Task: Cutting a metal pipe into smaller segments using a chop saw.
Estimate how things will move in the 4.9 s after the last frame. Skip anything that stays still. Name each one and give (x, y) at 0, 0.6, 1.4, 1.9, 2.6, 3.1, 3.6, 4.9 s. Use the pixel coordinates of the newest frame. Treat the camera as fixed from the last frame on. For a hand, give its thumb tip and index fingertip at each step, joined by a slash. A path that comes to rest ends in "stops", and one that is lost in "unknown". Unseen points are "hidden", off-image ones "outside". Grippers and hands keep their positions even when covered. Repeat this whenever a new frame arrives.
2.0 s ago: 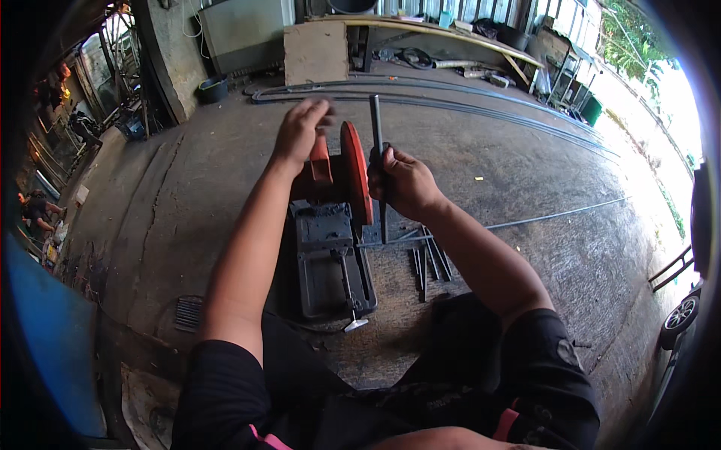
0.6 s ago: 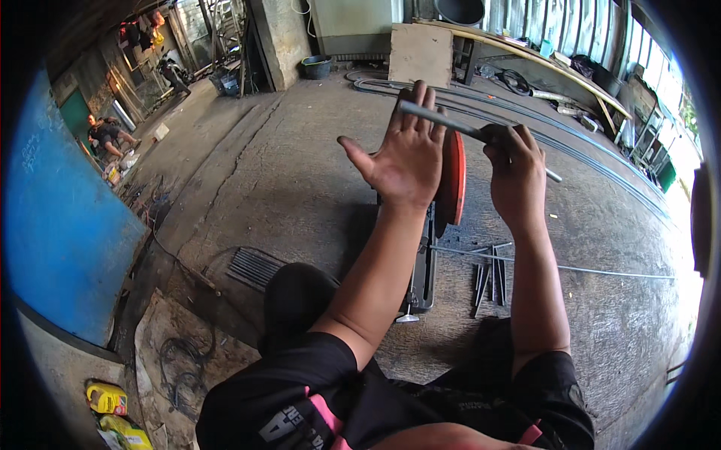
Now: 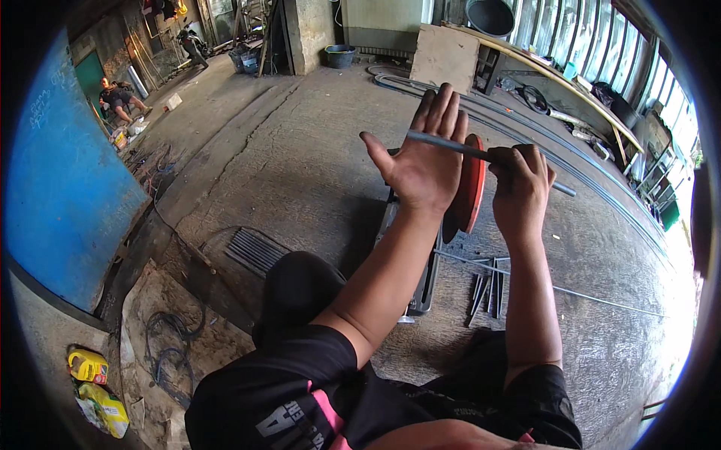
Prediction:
short grey metal pipe segment: (491, 157) (491, 158) (492, 137) (539, 149) (486, 155) (488, 141) (364, 103) (248, 271)
black power cable: (250, 228) (250, 228) (250, 228) (250, 228) (250, 228) (250, 228) hidden (281, 250)
right hand: (495, 164)/(494, 153) (493, 164)/(490, 155) (504, 156)/(496, 152) (558, 148)/(556, 141) (512, 159)/(507, 150) (519, 148)/(506, 144) (403, 145)/(383, 162) (304, 262)/(308, 268)

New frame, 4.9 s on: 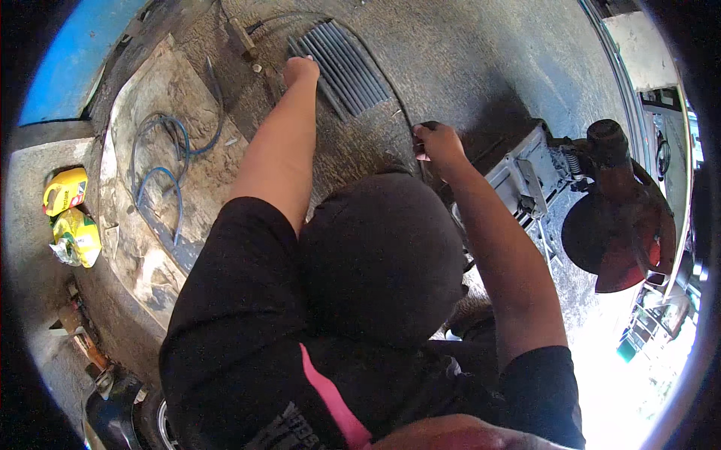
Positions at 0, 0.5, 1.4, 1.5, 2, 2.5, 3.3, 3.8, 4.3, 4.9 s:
black power cable: (394, 90) (395, 89) (406, 98) (406, 97) (407, 99) (403, 98) (406, 98) (407, 100) (401, 96) (397, 96)
left hand: (312, 56)/(304, 67) (320, 65)/(309, 72) (324, 68)/(312, 70) (319, 68)/(307, 70) (327, 74)/(313, 78) (326, 73)/(312, 79) (324, 75)/(312, 80) (324, 76)/(314, 79) (319, 75)/(307, 78) (318, 79)/(305, 83)
right hand: (418, 127)/(416, 135) (418, 131)/(420, 142) (431, 140)/(431, 152) (430, 139)/(432, 154) (433, 141)/(433, 154) (430, 140)/(429, 151) (431, 141)/(431, 150) (433, 146)/(433, 156) stops

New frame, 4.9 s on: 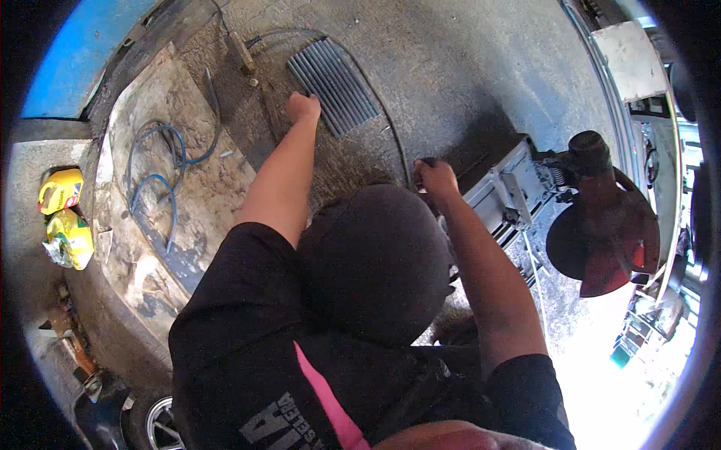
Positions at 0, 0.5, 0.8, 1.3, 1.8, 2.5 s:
short grey metal pipe segment: (312, 99) (327, 95) (327, 96) (321, 98) stops
black power cable: (386, 112) (399, 114) (401, 118) (406, 143) (405, 115) (405, 115)
thin dark metal rod: hidden hidden hidden hidden (424, 172) (445, 112)
left hand: (313, 95)/(301, 98) (321, 91)/(306, 95) (324, 92)/(313, 96) (398, 119)/(392, 115) (435, 151)/(435, 155) (446, 122)/(446, 128)
right hand: (416, 162)/(418, 168) (415, 160)/(417, 168) (417, 154)/(417, 163) (421, 162)/(425, 167) (438, 174)/(442, 179) (445, 150)/(446, 150)

